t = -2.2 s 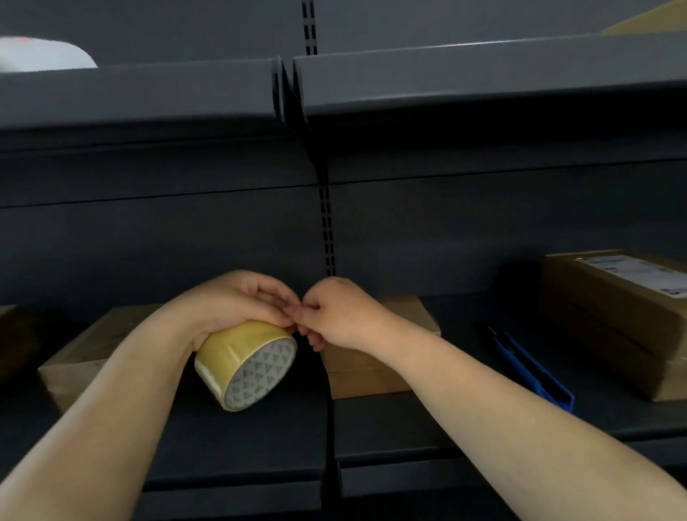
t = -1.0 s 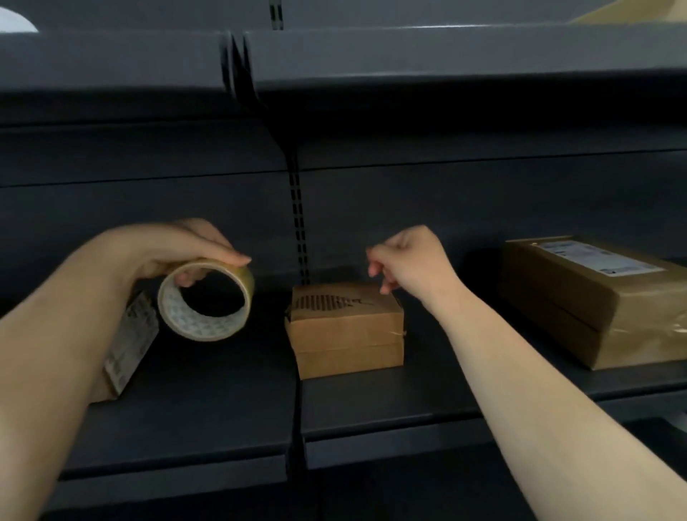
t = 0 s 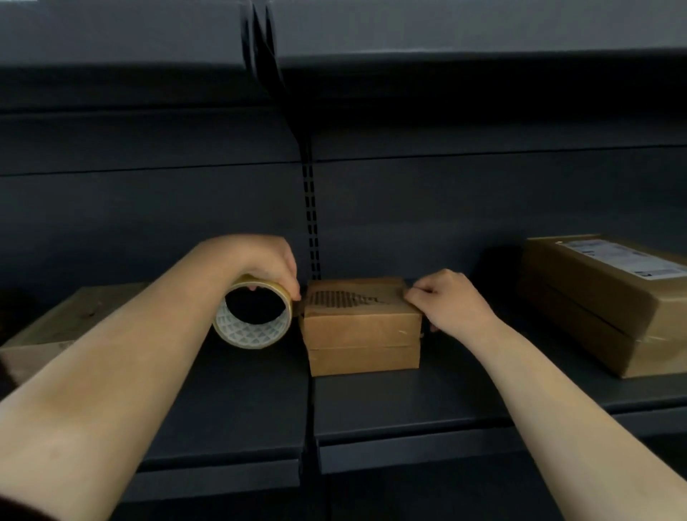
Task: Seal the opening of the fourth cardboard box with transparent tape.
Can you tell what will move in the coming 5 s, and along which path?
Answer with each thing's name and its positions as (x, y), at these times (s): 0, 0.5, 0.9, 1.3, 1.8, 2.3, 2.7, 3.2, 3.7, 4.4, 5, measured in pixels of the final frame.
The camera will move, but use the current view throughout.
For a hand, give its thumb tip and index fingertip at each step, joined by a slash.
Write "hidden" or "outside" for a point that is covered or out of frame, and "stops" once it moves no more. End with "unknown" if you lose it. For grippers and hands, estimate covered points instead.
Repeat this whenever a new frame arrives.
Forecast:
roll of transparent yellowish tape: (252, 313) (262, 318) (267, 324) (243, 314) (280, 301) (302, 295) (270, 299) (252, 319) (275, 328) (235, 272) (313, 301)
small cardboard box with printed text: (362, 325) (362, 325) (367, 333) (358, 319) (369, 311) (386, 317) (386, 294) (364, 321) (374, 335) (373, 303) (393, 316)
left hand: (301, 298)/(291, 296) (304, 303)/(300, 299) (310, 296)/(299, 300) (270, 283)/(258, 289) (326, 268)/(322, 274) (352, 262)/(330, 277) (312, 264)/(295, 275) (298, 288)/(287, 292) (319, 302)/(314, 302) (255, 227)/(258, 255) (355, 281)/(343, 286)
right hand: (404, 288)/(409, 312) (338, 289)/(351, 232) (310, 338)/(302, 270) (320, 313)/(299, 246) (375, 300)/(365, 249) (327, 314)/(316, 245) (360, 285)/(334, 225) (387, 320)/(365, 270) (321, 356)/(307, 272) (361, 285)/(336, 228) (379, 309)/(349, 238)

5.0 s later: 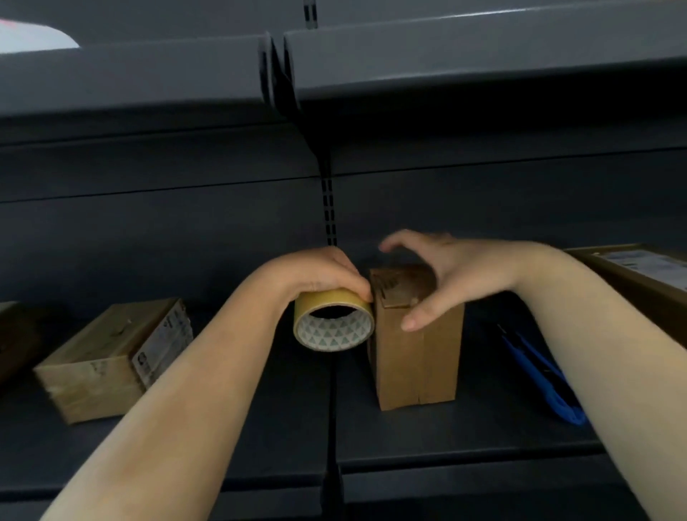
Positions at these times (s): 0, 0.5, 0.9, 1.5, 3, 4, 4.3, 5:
roll of transparent yellowish tape: (334, 319) (327, 307) (263, 337) (292, 363) (288, 353) (316, 412) (315, 407) (330, 326)
small cardboard box with printed text: (416, 337) (403, 336) (403, 335) (389, 338) (379, 327) (355, 325) (352, 314) (379, 309)
left hand: (376, 299)/(364, 303) (328, 291)/(318, 303) (301, 316)/(288, 319) (331, 354)/(318, 347) (315, 312)/(332, 307) (338, 352)/(338, 365) (334, 357)/(341, 362) (322, 310)/(339, 320)
right hand: (402, 332)/(370, 256) (387, 331)/(348, 262) (428, 323)/(398, 266) (397, 369)/(375, 276) (397, 341)/(363, 246) (401, 325)/(326, 312) (370, 376)/(329, 294) (376, 283)/(368, 260)

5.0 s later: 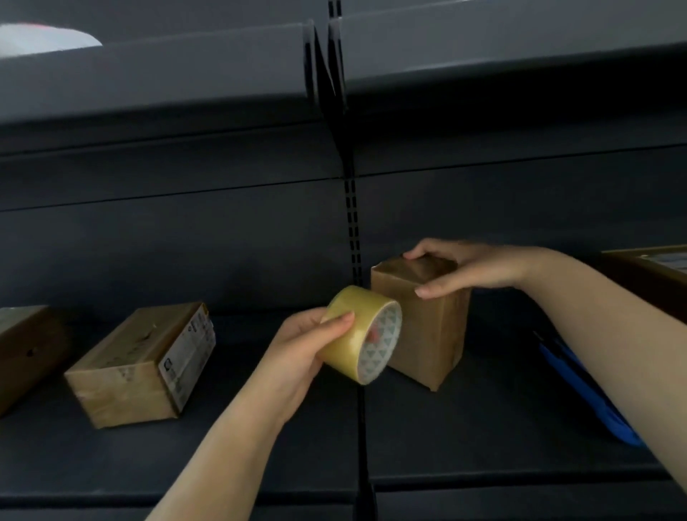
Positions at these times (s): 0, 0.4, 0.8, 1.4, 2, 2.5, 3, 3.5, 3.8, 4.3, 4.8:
roll of transparent yellowish tape: (362, 334) (374, 350) (402, 352) (429, 346) (434, 343) (431, 341) (424, 350) (425, 349) (423, 381) (396, 389) (370, 393)
small cardboard box with printed text: (424, 320) (417, 321) (419, 310) (449, 302) (449, 302) (449, 302) (449, 302) (446, 314) (440, 315) (382, 360) (382, 360)
blue utility knife: (588, 390) (588, 390) (588, 390) (593, 397) (526, 286) (540, 290) (591, 409) (560, 377) stops
left hand: (354, 318)/(370, 327) (390, 344)/(376, 305) (423, 340)/(393, 303) (446, 320)/(433, 294) (455, 320)/(435, 285) (451, 325)/(444, 282) (446, 337)/(439, 293) (450, 343)/(436, 302) (450, 365)/(444, 334) (423, 394)/(411, 347) (367, 340)/(370, 358)
right hand: (409, 289)/(396, 263) (377, 288)/(390, 261) (391, 282)/(375, 258) (528, 357)/(563, 369) (480, 286)/(461, 261) (501, 288)/(491, 284) (537, 383)/(546, 392) (413, 280)/(408, 250) (411, 294)/(408, 247) (515, 293)/(514, 256) (493, 279)/(510, 236)

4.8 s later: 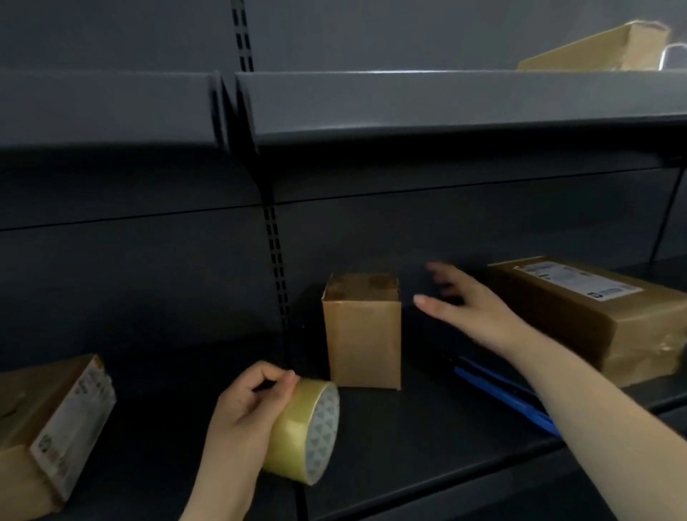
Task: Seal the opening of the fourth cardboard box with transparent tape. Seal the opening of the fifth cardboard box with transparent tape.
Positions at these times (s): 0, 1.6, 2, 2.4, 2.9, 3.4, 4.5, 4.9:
roll of transparent yellowish tape: (303, 430) hidden (495, 372) (450, 354) (470, 340) (532, 338) stops
large cardboard box with white shipping label: (593, 318) (593, 318) (593, 318) (593, 318) (593, 318) (611, 315) (606, 271) (653, 292)
blue utility knife: (507, 394) (515, 400) outside outside outside outside stops
right hand: (408, 300)/(419, 258) (469, 389)/(456, 349) outside (634, 318)/(618, 304) (643, 299)/(635, 285) (639, 309)/(586, 323) (658, 301)/(631, 272) outside/(682, 268)

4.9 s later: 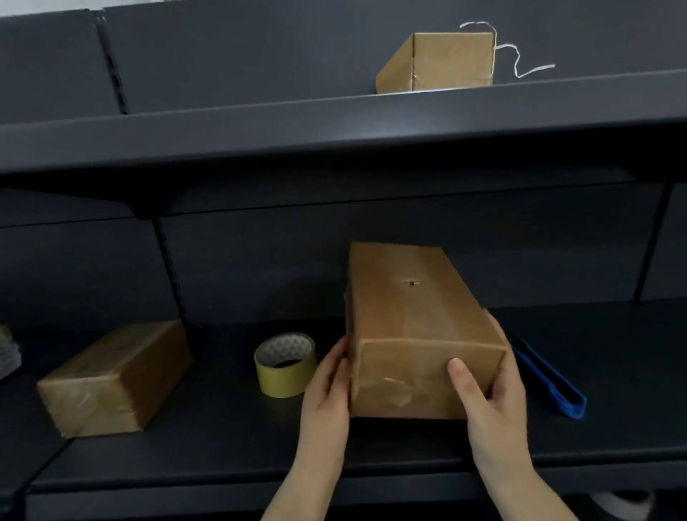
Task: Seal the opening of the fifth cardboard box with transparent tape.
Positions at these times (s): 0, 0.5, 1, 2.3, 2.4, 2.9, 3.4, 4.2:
roll of transparent yellowish tape: (286, 364) (293, 372) (270, 366) (224, 340) (221, 324) (206, 292) (223, 323) (257, 359)
large cardboard box with white shipping label: (422, 333) (430, 371) (380, 369) (386, 356) stops
left hand: (346, 356)/(349, 334) (326, 365)/(318, 315) (296, 345)/(302, 343) (248, 309)/(241, 326) (236, 282)/(232, 306) (220, 242)/(198, 272) (279, 292)/(253, 309) (307, 326)/(284, 345)
right hand: (447, 366)/(478, 310) (482, 345)/(458, 289) (404, 399)/(387, 325) (282, 263)/(294, 291) (315, 243)/(324, 265) (427, 230)/(437, 245) (457, 259)/(469, 275) (455, 305)/(454, 322)

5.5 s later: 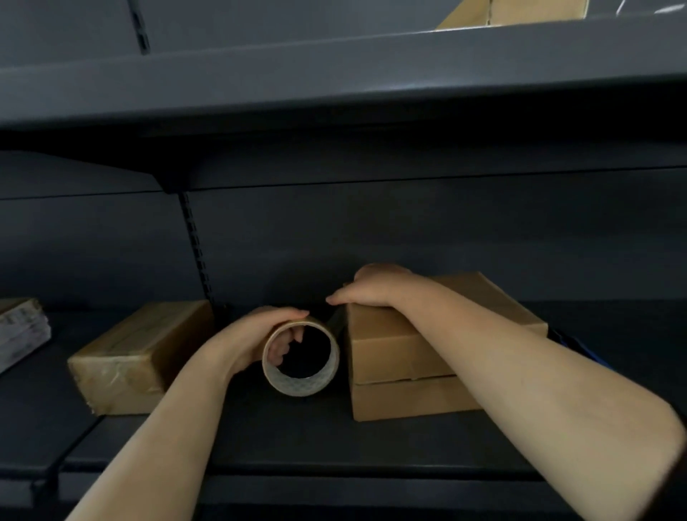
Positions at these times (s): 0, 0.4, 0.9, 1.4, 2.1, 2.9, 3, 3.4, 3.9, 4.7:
roll of transparent yellowish tape: (301, 357) (289, 335) (291, 359) (252, 375) (264, 379) (262, 404) (239, 429) (238, 412) (272, 261) (318, 322)
large cardboard box with white shipping label: (435, 349) (435, 349) (418, 349) (410, 344) (419, 345) (430, 354) (431, 374) (427, 370) (409, 275) (396, 293)
left hand: (313, 312)/(299, 339) (265, 304)/(260, 323) (278, 333)/(285, 337) (272, 337)/(262, 352) (295, 347)/(316, 305) (302, 366)/(338, 314) (283, 386)/(326, 329) (276, 376)/(294, 324) (254, 239)/(259, 246) (326, 279)/(323, 296)
right hand: (324, 300)/(351, 292) (335, 287)/(355, 287) (362, 388)/(315, 337) (344, 357)/(337, 346) (448, 310)/(431, 261) (376, 438)/(382, 325) (362, 484)/(356, 352) (355, 460)/(315, 348) (328, 300)/(345, 206) (389, 247)/(435, 209)

